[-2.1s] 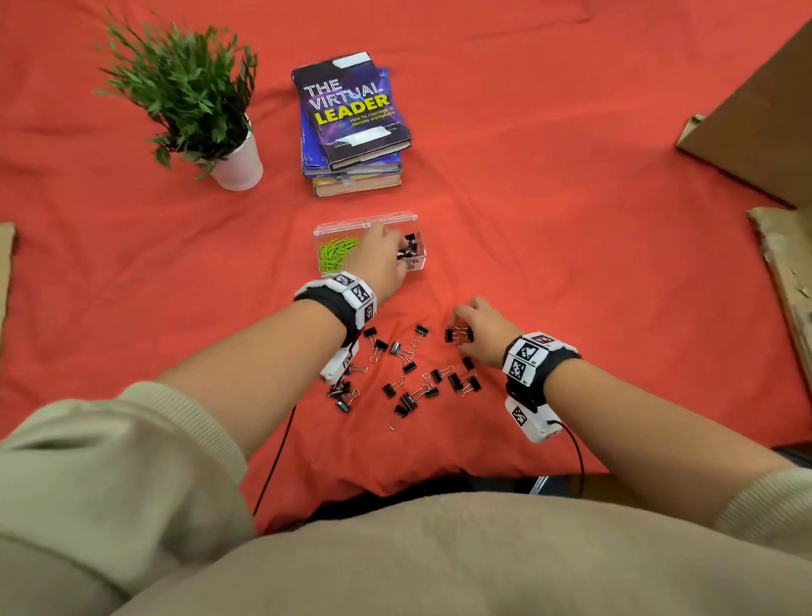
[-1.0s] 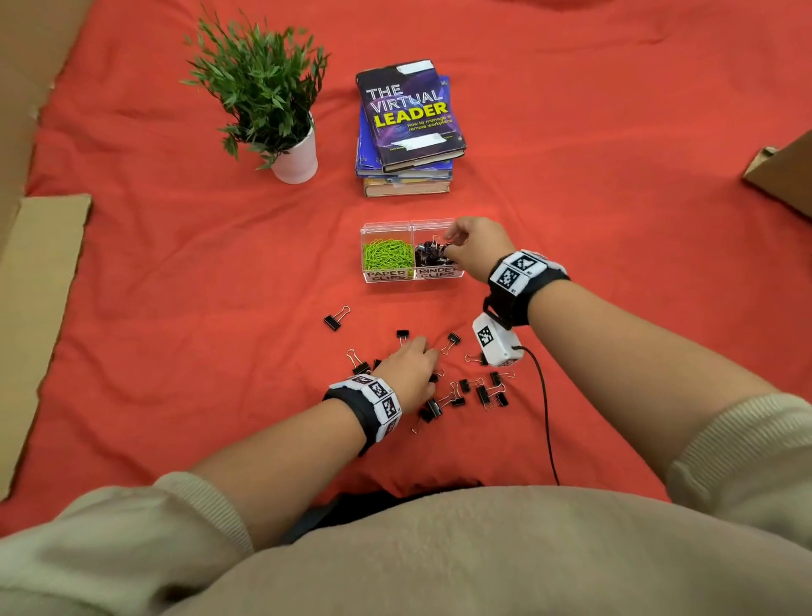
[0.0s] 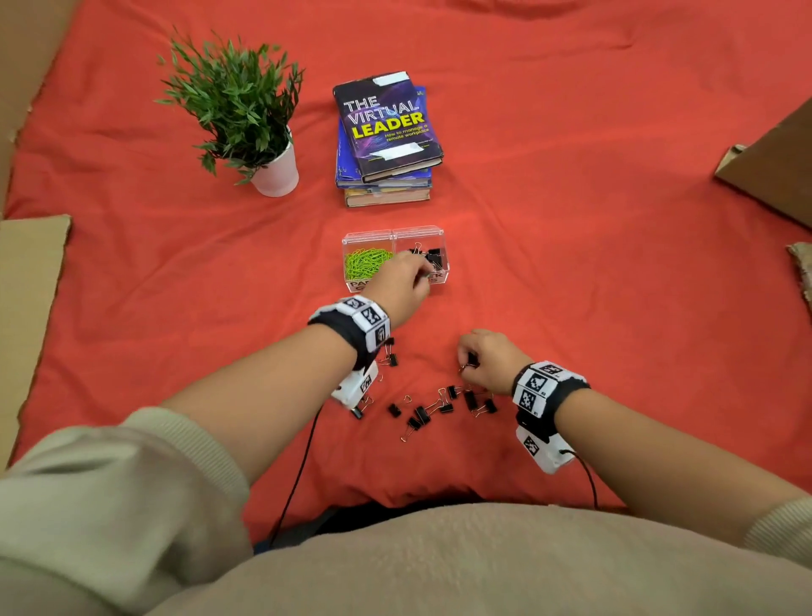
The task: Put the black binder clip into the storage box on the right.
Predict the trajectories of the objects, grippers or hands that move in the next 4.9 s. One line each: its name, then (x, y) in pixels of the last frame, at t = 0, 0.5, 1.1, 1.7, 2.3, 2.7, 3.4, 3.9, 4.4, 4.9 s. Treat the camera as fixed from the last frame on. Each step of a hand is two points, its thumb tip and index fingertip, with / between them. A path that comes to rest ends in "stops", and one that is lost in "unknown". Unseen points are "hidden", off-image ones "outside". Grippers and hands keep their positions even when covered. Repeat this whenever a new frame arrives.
black binder clip: (472, 361) (429, 250) hidden hidden hidden hidden hidden hidden hidden hidden
black binder clip: (388, 342) (388, 342) (383, 360) (370, 372) (396, 314) (407, 259) hidden hidden hidden hidden
black binder clip: hidden hidden (323, 339) (332, 371) (343, 377) (348, 356) hidden hidden hidden hidden
black binder clip: (471, 400) (471, 400) (471, 400) (471, 400) (471, 400) (471, 400) (471, 400) (474, 399) (466, 376) (454, 395)
left hand: (422, 275)/(430, 267) (376, 289)/(390, 281) (329, 348)/(326, 337) (338, 378)/(351, 354) (347, 395)/(352, 371) (357, 371)/(354, 354) (408, 254)/(422, 242) (437, 408)/(430, 389) (418, 406)/(417, 387) (406, 412)/(401, 399)
right hand: (468, 371)/(464, 367) (425, 262)/(420, 255) (395, 361)/(383, 350) (371, 375)/(354, 367) (387, 329)/(386, 319) (407, 266)/(411, 253) (471, 394)/(463, 368) (489, 402)/(478, 390) (476, 388)/(471, 377) (454, 402)/(454, 388)

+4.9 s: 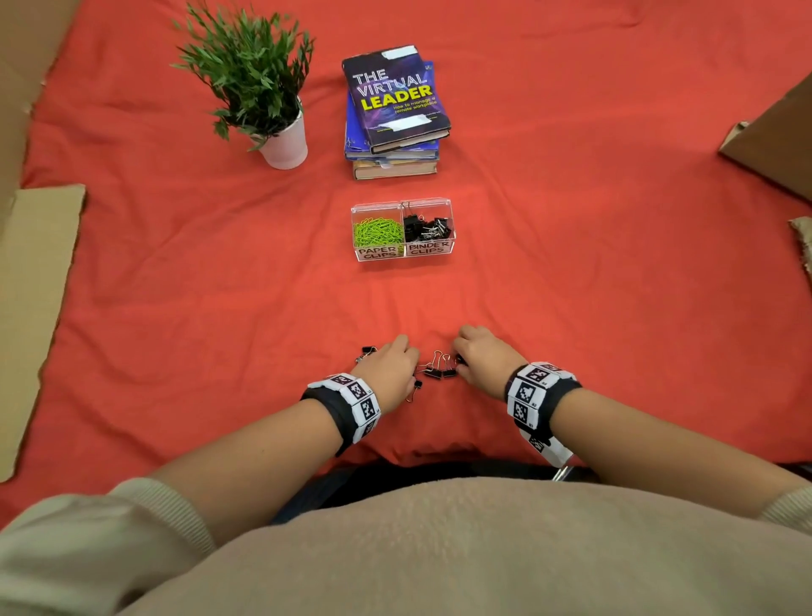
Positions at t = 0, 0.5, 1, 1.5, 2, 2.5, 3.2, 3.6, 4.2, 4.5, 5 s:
black binder clip: (459, 359) (457, 296) (414, 227) hidden hidden hidden hidden hidden hidden hidden hidden
black binder clip: (449, 372) (449, 372) (449, 372) (449, 372) (449, 372) (449, 372) (424, 374) (410, 376) (403, 342) (400, 324) (373, 347)
black binder clip: (433, 372) (433, 372) (433, 372) (446, 351) (458, 329) (435, 213) hidden hidden hidden hidden hidden
black binder clip: hidden hidden hidden (406, 339) (417, 214) (418, 228) hidden hidden hidden hidden hidden
left hand: (412, 374)/(407, 363) (408, 374)/(413, 359) (394, 369)/(405, 360) (398, 341)/(400, 335) (417, 214)/(424, 213) (420, 238)/(419, 208) (367, 366)/(369, 351) (360, 361)/(362, 336) (341, 345)/(354, 348) (361, 347)/(347, 361) (370, 377)/(361, 361)
right hand: (459, 366)/(459, 353) (454, 299)/(455, 291) (422, 237)/(415, 228) (438, 369)/(426, 357) (459, 347)/(455, 333) (442, 227)/(434, 218) (439, 359)/(444, 344) (407, 383)/(391, 368) (404, 345)/(397, 340) (383, 317)/(381, 319) (380, 354)/(371, 344)

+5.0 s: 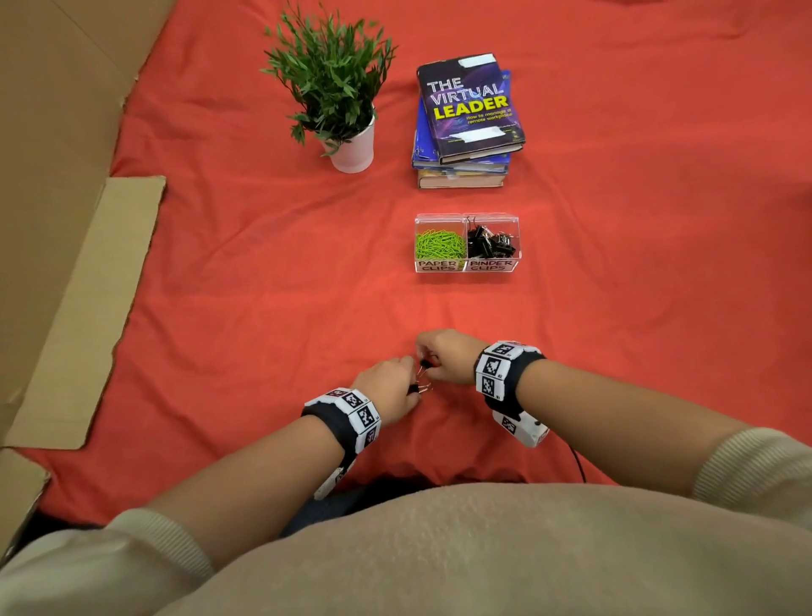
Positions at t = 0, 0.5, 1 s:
black binder clip: (426, 363) (517, 314) (514, 209)
black binder clip: (415, 389) (454, 279) (488, 234)
left hand: (418, 392)/(410, 374) (456, 286)/(455, 278) (484, 243)/(495, 220)
right hand: (431, 370)/(422, 359) (515, 329)/(517, 324) (512, 218)/(504, 218)

